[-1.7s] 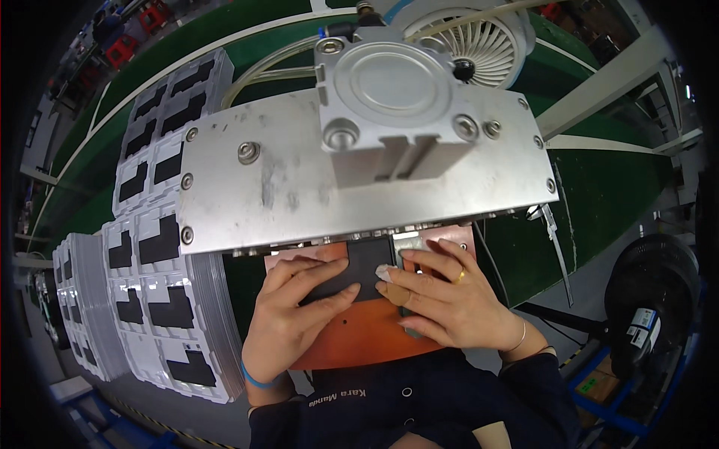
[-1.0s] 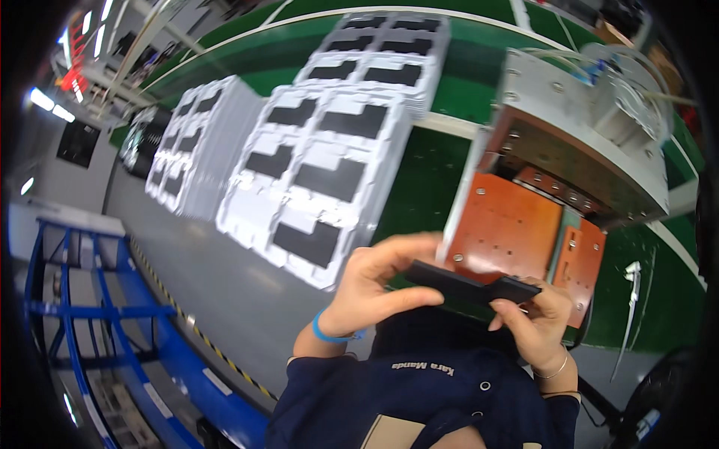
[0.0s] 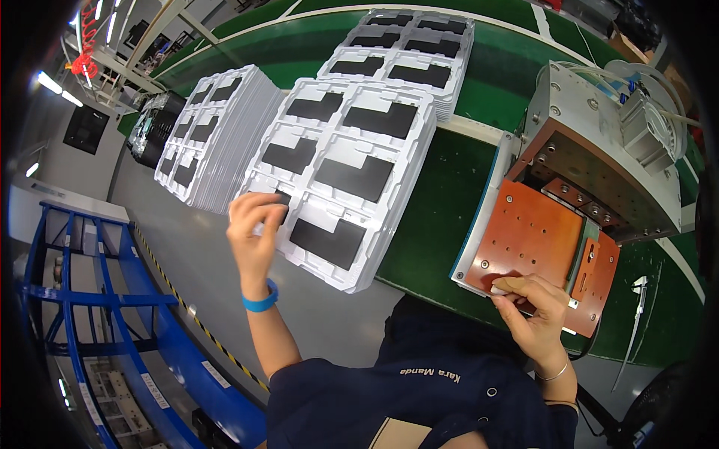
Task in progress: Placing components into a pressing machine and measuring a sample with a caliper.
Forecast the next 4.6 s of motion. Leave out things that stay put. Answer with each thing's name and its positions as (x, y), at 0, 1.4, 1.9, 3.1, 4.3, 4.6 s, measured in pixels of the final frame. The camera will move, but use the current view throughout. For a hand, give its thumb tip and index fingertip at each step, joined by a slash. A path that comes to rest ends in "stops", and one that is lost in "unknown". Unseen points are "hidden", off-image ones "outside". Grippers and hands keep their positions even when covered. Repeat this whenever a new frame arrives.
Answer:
black L-shaped battery cell: (328, 242) (521, 291) (522, 289) (541, 241) (537, 259) (538, 261)
small white wipe: (499, 290) (555, 254) (556, 266) (560, 253) hidden hidden
left hand: (284, 209)/(280, 205) (493, 313)/(517, 290) (496, 310)/(519, 290) (527, 262)/(548, 243) stops
right hand: (493, 299)/(499, 284) (545, 281)/(548, 267) (562, 293)/(561, 273) (552, 301)/(560, 263) stops

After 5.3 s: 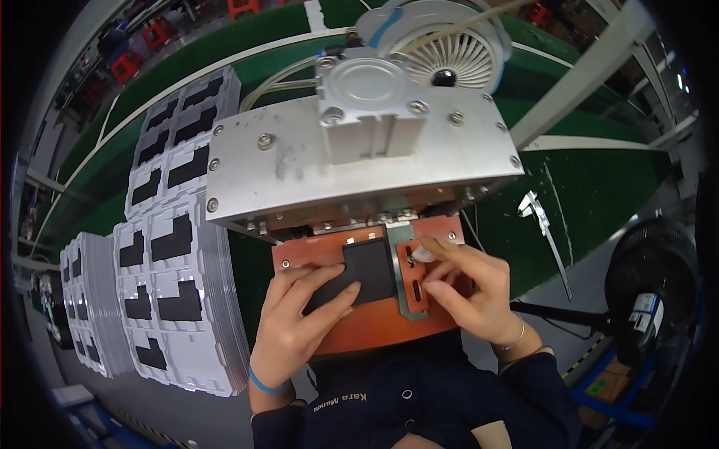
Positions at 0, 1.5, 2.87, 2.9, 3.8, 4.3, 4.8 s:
black L-shaped battery cell: (357, 275) (343, 325) (343, 331) (343, 332) (343, 330) (166, 343) (198, 363)
digital caliper: (544, 228) (564, 234) (461, 304) (460, 306) (453, 315) (540, 215) (538, 206)
left hand: (346, 311)/(358, 287) (354, 299)/(342, 292) (356, 307)/(345, 299) (356, 307)/(345, 299) (358, 304)/(347, 296) (180, 364)/(171, 355) (204, 367)/(179, 351)
right hand: (416, 290)/(418, 250) (557, 257)/(572, 229) (457, 298)/(470, 267) (457, 300)/(470, 269) (453, 307)/(464, 280) (544, 235)/(553, 207) (538, 210)/(546, 199)

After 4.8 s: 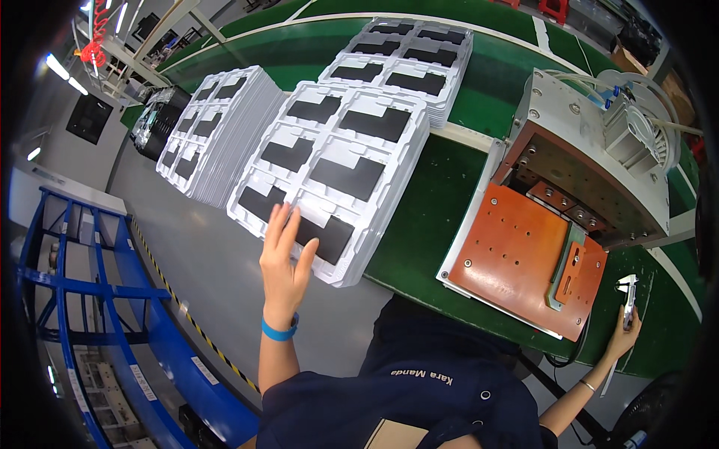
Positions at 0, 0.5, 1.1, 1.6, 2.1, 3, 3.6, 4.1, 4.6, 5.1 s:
black L-shaped battery cell: (261, 203) (261, 203) (248, 200) (308, 97) (341, 71) (358, 71) stops
black L-shaped battery cell: (325, 236) (325, 236) (318, 237) (390, 118) (405, 86) (419, 80) stops
black L-shaped battery cell: hidden hidden hidden (285, 159) (285, 159) (323, 117) (334, 155) (508, 272) (494, 288) (494, 294)
white plastic six-slot tray: (315, 167) (314, 165) (306, 160) (363, 62) (390, 49) (406, 48) stops
small white wipe: hidden hidden hidden hidden hidden hidden hidden (564, 284) (544, 249) (541, 260)
left hand: (316, 244)/(303, 215) (255, 161)/(246, 165) (240, 143)/(242, 145) (292, 50)/(299, 49) (340, 37)/(341, 40) (328, 101)/(319, 103) (335, 112)/(313, 137) (512, 266)/(509, 248) (474, 295)/(500, 283) (473, 296)/(498, 285)
right hand: (625, 311)/(635, 306) (622, 311)/(635, 305) (593, 322)/(601, 314) (584, 329)/(594, 321) (580, 335)/(590, 329) (583, 331)/(592, 323) (599, 325)/(604, 318) (549, 303)/(558, 291) (528, 277)/(532, 255) (545, 281)/(547, 266)

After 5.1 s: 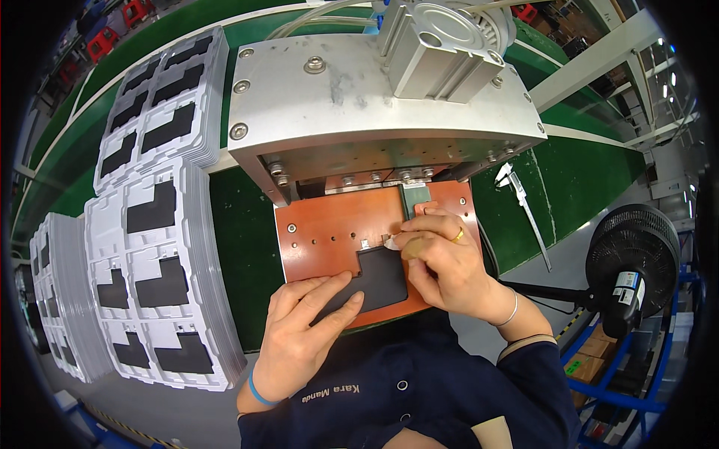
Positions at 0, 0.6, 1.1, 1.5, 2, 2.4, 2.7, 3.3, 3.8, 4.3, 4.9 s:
black L-shaped battery cell: (371, 285) (369, 282) (357, 289) (359, 284) (363, 285) (367, 281) (368, 282) (364, 280) (365, 270) (372, 271) (374, 268)
small white wipe: (391, 242) (416, 213) hidden hidden hidden hidden hidden hidden hidden hidden hidden
left hand: (344, 320)/(360, 298) (348, 321)/(365, 299) (352, 313)/(346, 291) (365, 296)/(360, 279) (369, 296)/(361, 282) (370, 295)/(363, 282) (369, 301)/(360, 290) (366, 300)/(357, 288) (368, 286)/(359, 272) (382, 287)/(373, 271) (380, 281)/(372, 268)
right hand: (410, 256)/(400, 248) (413, 245)/(416, 230) (395, 295)/(400, 274) (410, 272)/(400, 264) (412, 274)/(399, 267) (411, 273)/(403, 268) (415, 276)/(408, 275) (414, 280)/(400, 266) (419, 291)/(403, 257) (422, 264)/(415, 261) (434, 259)/(415, 251)

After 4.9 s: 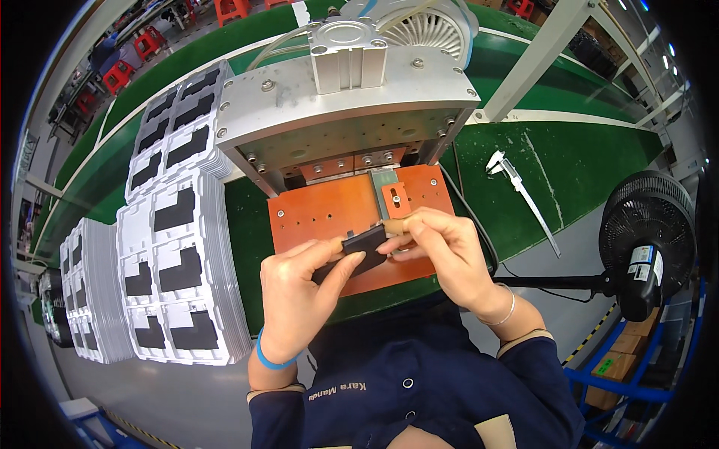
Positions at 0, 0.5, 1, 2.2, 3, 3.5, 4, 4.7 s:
black L-shaped battery cell: (357, 250) (351, 245) (350, 251) (345, 209) (341, 225) (345, 222) (344, 196) (290, 301)
small white wipe: hidden (406, 210) (369, 226) (398, 215) (378, 229) (376, 228) (431, 181) hidden
left hand: (354, 256)/(346, 244) (344, 282)/(331, 244) (341, 297)/(347, 273) (336, 259)/(345, 233) (332, 257)/(346, 227) (329, 256)/(345, 226) (331, 246)/(342, 223) (273, 308)/(263, 284)
right hand: (397, 231)/(383, 227) (410, 226)/(408, 215) (382, 247)/(371, 231) (406, 255)/(393, 229) (396, 274)/(377, 239) (394, 273)/(376, 238) (432, 217)/(420, 192) (347, 300)/(336, 278)

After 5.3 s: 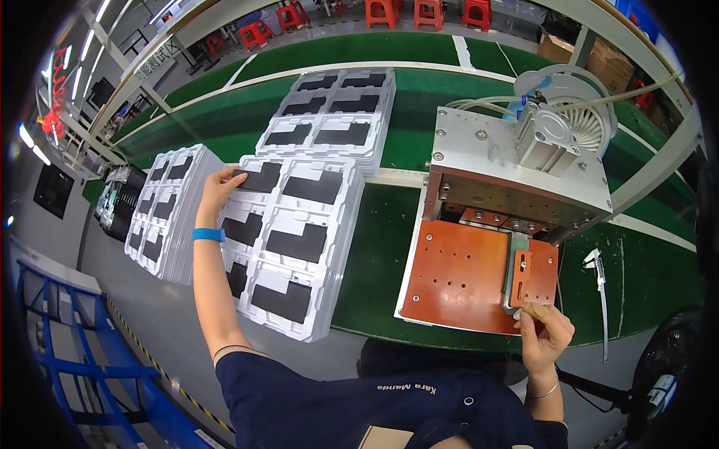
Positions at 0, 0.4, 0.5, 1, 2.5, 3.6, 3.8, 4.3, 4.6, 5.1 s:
black L-shaped battery cell: (313, 186) (313, 186) (313, 186) (313, 186) (465, 305) (476, 277) (481, 262) (480, 265) (474, 268) (473, 268)
small white wipe: hidden hidden hidden hidden (488, 271) (521, 267) (508, 276) (493, 277) stops
left hand: (244, 176)/(242, 167) (288, 175)/(287, 168) (272, 159)/(271, 162) (264, 165)/(263, 168) (445, 335)/(459, 311) (454, 305)/(472, 283) (458, 289)/(475, 267) stops
right hand: (519, 312)/(522, 308) (523, 310)/(524, 305) (519, 309)/(522, 305) (513, 312)/(517, 307) (485, 298)/(480, 285) (510, 307)/(514, 282) (502, 316)/(503, 288) (494, 319)/(494, 284) (493, 322)/(492, 286) (493, 321)/(494, 294)

